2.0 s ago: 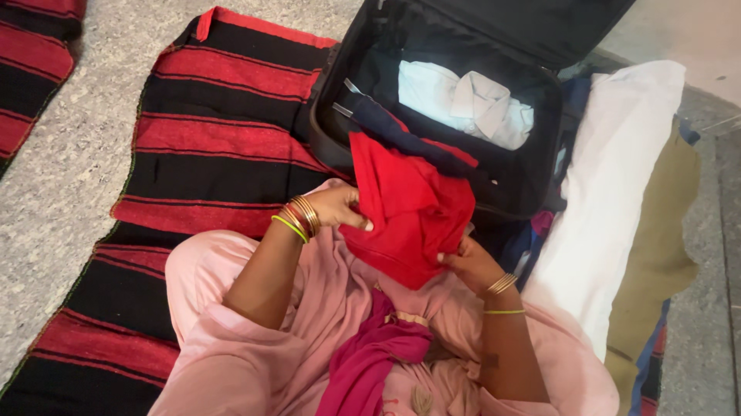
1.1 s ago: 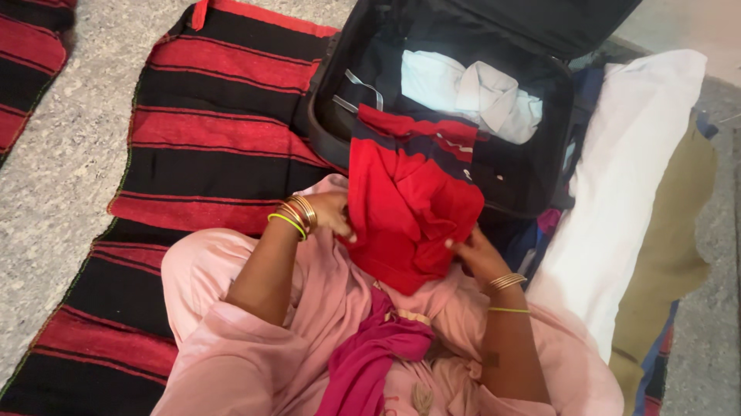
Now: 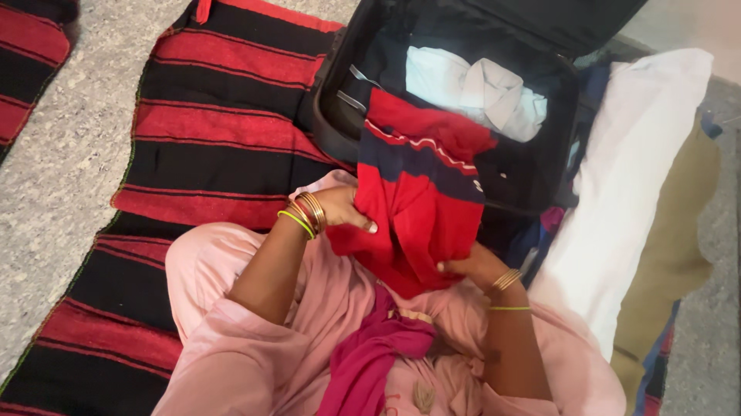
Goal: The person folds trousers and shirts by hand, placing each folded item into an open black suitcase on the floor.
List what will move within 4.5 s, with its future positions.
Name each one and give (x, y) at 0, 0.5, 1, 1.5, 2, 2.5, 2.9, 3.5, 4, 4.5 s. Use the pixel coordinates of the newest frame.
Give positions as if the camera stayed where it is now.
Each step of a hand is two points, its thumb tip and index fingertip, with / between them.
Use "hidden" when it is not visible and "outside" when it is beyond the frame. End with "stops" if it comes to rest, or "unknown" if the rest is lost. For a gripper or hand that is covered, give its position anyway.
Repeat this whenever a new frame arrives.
red shirt with navy and white stripes: (417, 196) (415, 197) (416, 197) (417, 206) (417, 201) (418, 199) (419, 204) (419, 203) (420, 218) (419, 215)
left hand: (372, 231)/(381, 214) (370, 206)/(363, 192) (372, 208)/(376, 197) (361, 242)/(375, 228) (373, 192)/(372, 181) (376, 207)/(380, 199) (368, 235)/(379, 226) (382, 185)/(386, 182) (373, 244)/(387, 237) (388, 211)/(397, 202)
right hand: (440, 267)/(434, 246) (466, 223)/(459, 212) (447, 238)/(442, 233) (453, 283)/(445, 277) (471, 223)/(469, 225) (450, 240)/(449, 239) (452, 276)/(453, 272) (466, 222)/(461, 215) (458, 275)/(447, 264) (487, 225)/(488, 213)

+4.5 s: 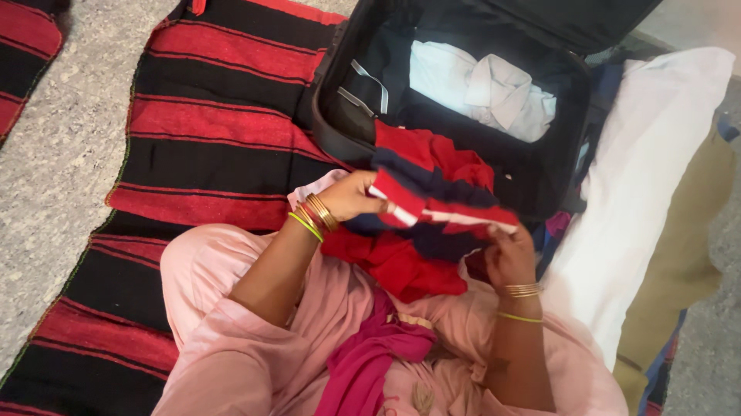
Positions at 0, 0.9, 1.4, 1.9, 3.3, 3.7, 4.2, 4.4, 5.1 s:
red shirt with navy and white stripes: (424, 217) (426, 216) (426, 222) (426, 215) (425, 224) (423, 222) (426, 222) (429, 221) (440, 225)
left hand: (391, 213)/(401, 204) (396, 196)/(402, 192) (385, 252)/(380, 244) (396, 192)/(395, 188) (385, 223)/(385, 207) (383, 192)/(374, 174) (398, 196)/(403, 184) (400, 201)/(408, 185) (400, 216)/(412, 195)
right hand: (492, 228)/(493, 216) (485, 227)/(481, 222) (457, 283)/(445, 267) (477, 221)/(473, 217) (468, 237)/(465, 228) (473, 233)/(470, 226) (480, 220)/(480, 209) (478, 226)/(481, 206) (513, 233)/(535, 207)

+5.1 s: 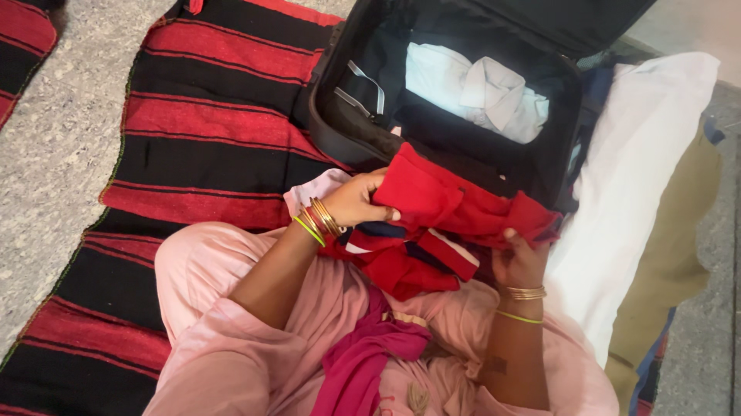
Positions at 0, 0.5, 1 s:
red shirt with navy and white stripes: (435, 224) (426, 232) (425, 248)
left hand: (395, 215)/(407, 194) (396, 201)/(402, 187) (420, 228)/(435, 212)
right hand: (507, 232)/(529, 206) (492, 223)/(508, 203) (463, 245)/(479, 197)

